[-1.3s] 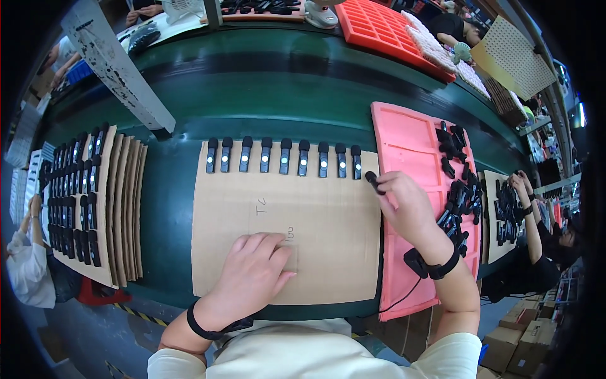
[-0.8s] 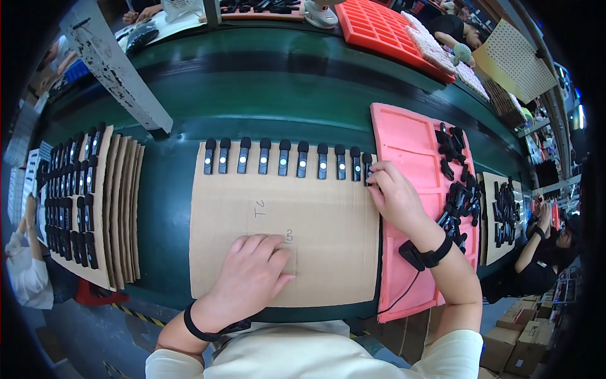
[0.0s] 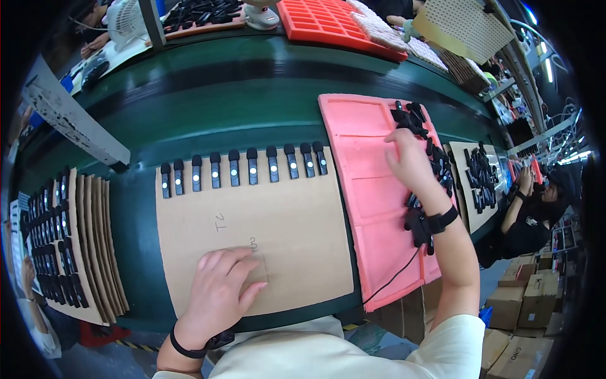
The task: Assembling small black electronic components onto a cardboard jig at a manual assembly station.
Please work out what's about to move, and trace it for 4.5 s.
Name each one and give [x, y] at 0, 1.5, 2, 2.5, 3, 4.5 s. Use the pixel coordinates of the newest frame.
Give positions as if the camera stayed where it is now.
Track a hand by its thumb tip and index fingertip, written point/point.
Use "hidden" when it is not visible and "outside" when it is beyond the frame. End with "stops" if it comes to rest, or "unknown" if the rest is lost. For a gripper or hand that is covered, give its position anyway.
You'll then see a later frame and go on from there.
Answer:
small black clip-on microphone: hidden [249, 262] [255, 264] [259, 272] [269, 276] [162, 217]
small black clip-on microphone: hidden [313, 235] [318, 260] [315, 260] [310, 279] [269, 252]
left hand: [259, 286]/[254, 265] [249, 271]/[235, 253] [261, 276]/[246, 253] [260, 277]/[256, 263] [266, 276]/[268, 260] [179, 251]/[171, 230]
right hand: [390, 152]/[390, 140] [291, 261]/[278, 229] [283, 270]/[270, 240] [282, 272]/[275, 248] [278, 278]/[274, 264] [277, 260]/[261, 244]

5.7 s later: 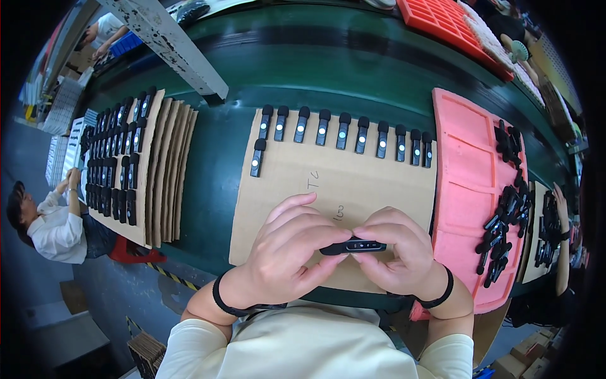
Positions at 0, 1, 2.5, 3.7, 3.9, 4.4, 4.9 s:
small black clip-on microphone: [353, 246] [355, 247] [271, 164] [274, 158] stops
left hand: [336, 252]/[342, 234] [338, 252]/[350, 241] [264, 186]/[269, 168] [268, 238]/[273, 226] [271, 236]/[274, 223] [270, 238]/[274, 228] [285, 242]/[290, 230]
right hand: [354, 251]/[356, 230] [358, 270]/[353, 246] [357, 248]/[348, 226] [501, 243]/[505, 230] [496, 256]/[500, 241] [489, 238]/[489, 225] [476, 232]/[483, 220]

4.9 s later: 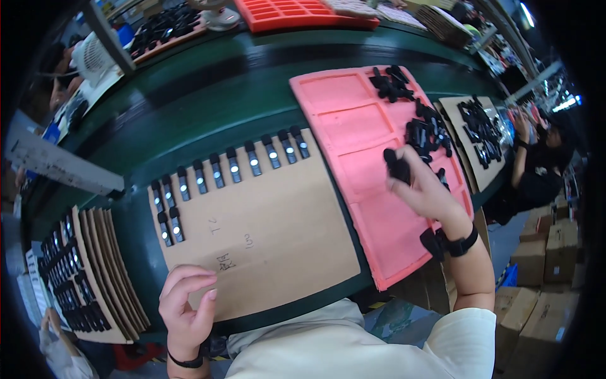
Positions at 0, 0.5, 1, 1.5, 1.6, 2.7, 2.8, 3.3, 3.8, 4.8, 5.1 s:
small black clip-on microphone: hidden [227, 262] [224, 255] [223, 263] [223, 265] [207, 243] [197, 234] [192, 229] [182, 221] stops
small black clip-on microphone: [394, 163] [268, 240] [281, 230] [279, 244] [280, 247] [274, 237] [269, 237] [275, 244] [260, 247] [240, 271] [239, 270]
left hand: [212, 290]/[209, 279] [242, 274]/[231, 246] [237, 268]/[223, 252] [247, 268]/[232, 248] [248, 267]/[235, 250] [220, 251]/[217, 236] [207, 246]/[204, 232] [204, 248]/[201, 234] [233, 258]/[221, 236] [253, 282]/[240, 262] [252, 279]/[242, 259]
right hand: [391, 185]/[392, 171] [275, 261]/[264, 236] [274, 254]/[270, 227] [270, 264]/[258, 235] [269, 266]/[258, 236] [271, 266]/[267, 235] [269, 263]/[263, 234] [284, 255]/[261, 231] [279, 256]/[254, 227] [270, 270]/[254, 254] [267, 270]/[252, 248]

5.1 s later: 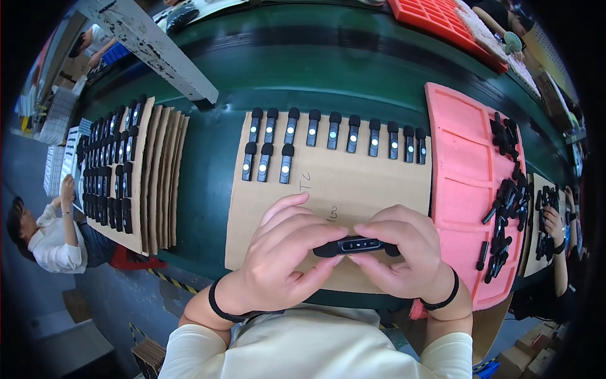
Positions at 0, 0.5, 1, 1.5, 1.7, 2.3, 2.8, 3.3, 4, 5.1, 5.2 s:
small black clip-on microphone: [348, 246] [349, 247] [353, 245] [308, 172] [307, 179] [311, 165] stops
small black clip-on microphone: [391, 249] [392, 250] [389, 247] [364, 210] [364, 211] [355, 217] [350, 235] [350, 243] [339, 222] [330, 168] [330, 168]
left hand: [333, 256]/[339, 232] [336, 254]/[341, 234] [332, 248]/[341, 231] [295, 190]/[305, 177] [294, 201]/[303, 188] [305, 196]/[308, 179] [337, 246]/[344, 220] [337, 252]/[342, 230] [320, 252]/[322, 228] [289, 262]/[294, 241] [288, 262]/[293, 242]
right hand: [351, 253]/[358, 227] [353, 253]/[364, 232] [356, 257]/[355, 230] [369, 221]/[348, 197] [370, 220]/[353, 198] [361, 226]/[357, 210] [355, 245]/[358, 220] [353, 247]/[358, 226] [352, 232]/[351, 215] [372, 212]/[372, 191] [403, 217]/[408, 198]

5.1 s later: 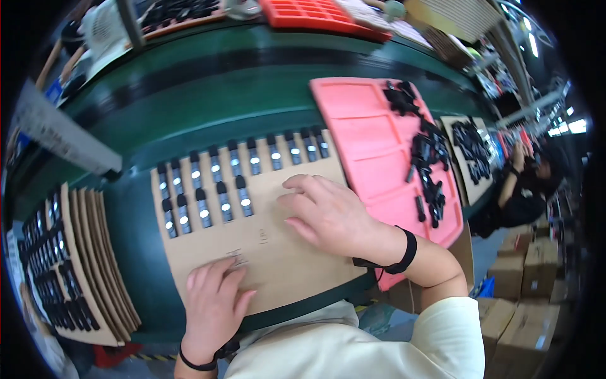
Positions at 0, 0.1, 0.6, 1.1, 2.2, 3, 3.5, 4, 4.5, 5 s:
small black clip-on microphone: [420, 209] [420, 209] [420, 208] [383, 197] [296, 253] [296, 261] [287, 256] [267, 208] [263, 192] [265, 191]
left hand: [247, 295]/[241, 275] [245, 296]/[241, 277] [234, 292]/[231, 279] [254, 287]/[247, 270] [289, 270]/[274, 248] [289, 268]/[282, 250] [279, 268]/[270, 251] [265, 281]/[256, 263] [266, 285]/[257, 266] [249, 285]/[246, 271]
right hand: [299, 220]/[291, 201] [329, 212]/[327, 194] [419, 210]/[426, 206] [387, 208]/[392, 195] [303, 255]/[295, 239] [303, 260]/[299, 243] [298, 259]/[286, 244] [284, 223]/[271, 213] [292, 215]/[280, 196] [413, 174]/[408, 168]

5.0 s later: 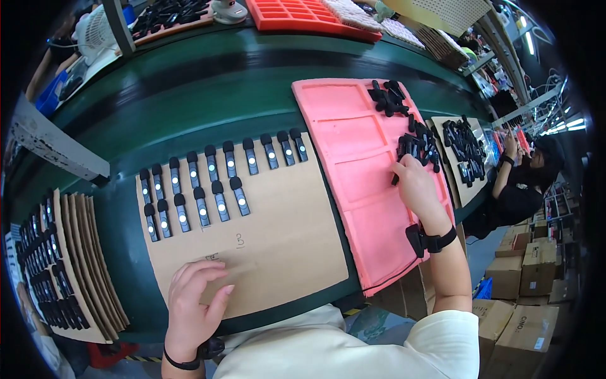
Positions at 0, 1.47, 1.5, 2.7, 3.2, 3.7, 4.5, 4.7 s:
small black clip-on microphone: [397, 174] [254, 261] [253, 262] [262, 261] [260, 214] [261, 207] [260, 193] [260, 193]
left hand: [225, 289]/[221, 276] [257, 270]/[244, 247] [257, 271]/[244, 247] [262, 265]/[254, 245] [251, 276]/[241, 258] [251, 284]/[242, 267] stops
right hand: [398, 175]/[393, 169] [274, 260]/[265, 246] [273, 260]/[264, 245] [278, 264]/[264, 250] [274, 220]/[262, 206] [280, 225]/[269, 213] [329, 162]/[324, 142] [372, 117]/[370, 101]

